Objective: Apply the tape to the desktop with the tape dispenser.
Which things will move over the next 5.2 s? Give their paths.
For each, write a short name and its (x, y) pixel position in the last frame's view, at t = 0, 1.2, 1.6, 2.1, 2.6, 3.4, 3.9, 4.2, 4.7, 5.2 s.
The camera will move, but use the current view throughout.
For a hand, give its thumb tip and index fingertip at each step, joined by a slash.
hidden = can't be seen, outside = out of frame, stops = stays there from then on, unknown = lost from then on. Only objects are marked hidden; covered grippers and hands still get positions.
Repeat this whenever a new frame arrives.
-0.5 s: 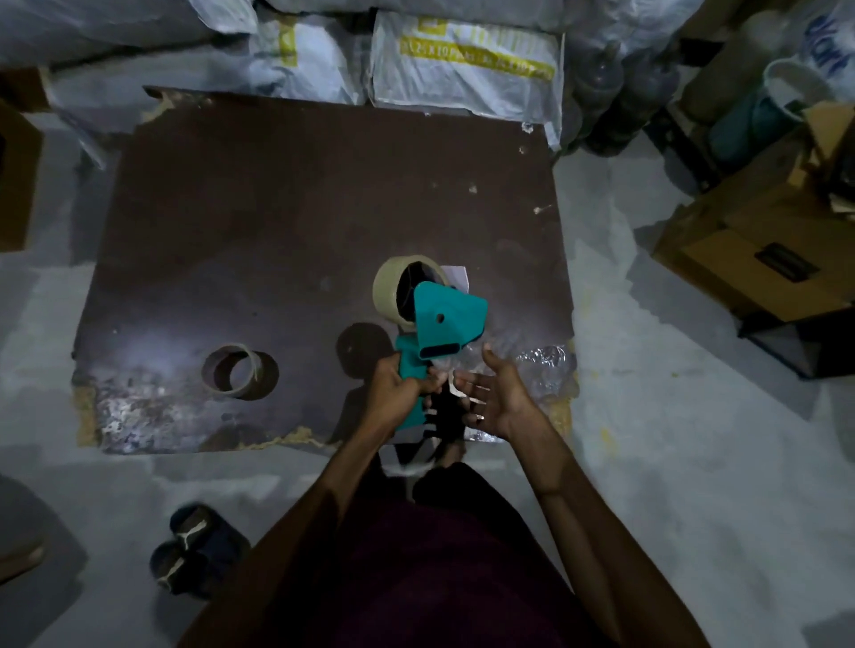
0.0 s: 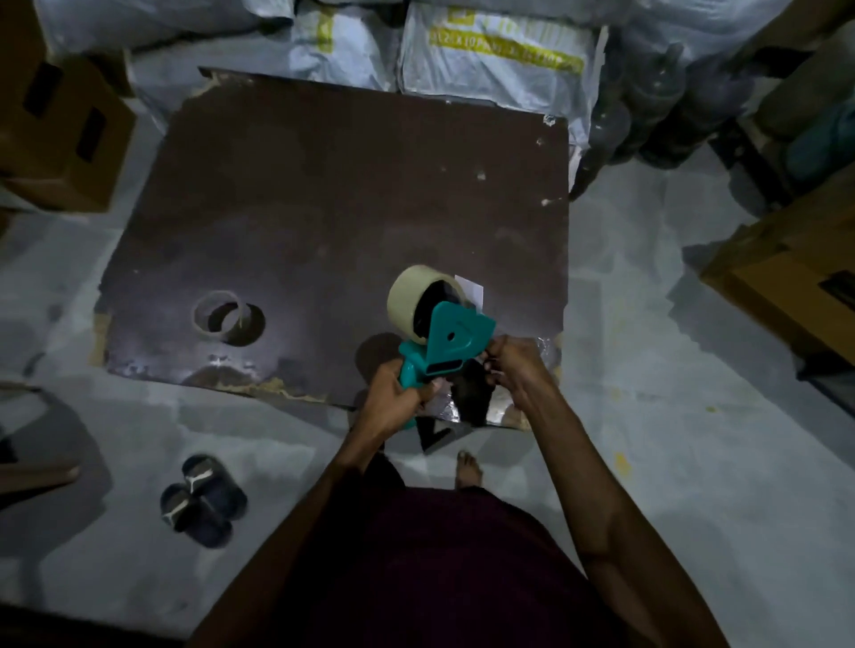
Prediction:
teal tape dispenser with tape roll: (437, 330) (431, 423) (432, 426) (444, 431) (446, 441) (459, 445) (461, 448) (459, 443) (469, 438) (458, 429)
left hand: (440, 382)/(436, 377) (420, 482)/(418, 484) (424, 484)/(419, 474) (436, 475)/(424, 468) (437, 489)/(421, 482) (453, 491)/(435, 485) (463, 497)/(444, 492) (465, 496)/(446, 497) (466, 483)/(448, 472) (460, 481)/(450, 480)
right hand: (487, 354)/(477, 349) (475, 391)/(481, 390) (475, 392)/(476, 390) (492, 439)/(474, 405) (493, 450)/(472, 401) (490, 435)/(476, 392) (501, 436)/(483, 402) (505, 433)/(472, 394) (499, 428)/(493, 406) (505, 429)/(475, 392)

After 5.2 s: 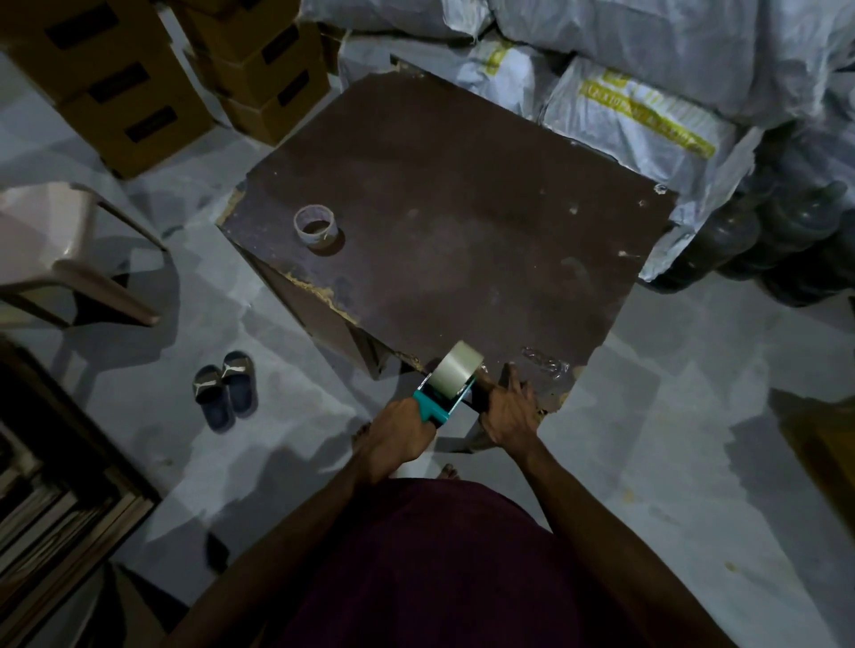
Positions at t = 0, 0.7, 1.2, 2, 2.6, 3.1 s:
teal tape dispenser with tape roll: (448, 382) (410, 350) (423, 289) (455, 242) (471, 212) (477, 209)
left hand: (429, 424)/(420, 419) (404, 389)/(391, 406) (428, 319)/(414, 321) (438, 279)/(447, 279) (454, 253)/(461, 251) (463, 249)/(467, 253)
right hand: (489, 413)/(479, 371) (477, 409)/(472, 368) (469, 368)/(466, 362) (441, 276)/(452, 264) (457, 244)/(466, 241) (461, 242)/(471, 238)

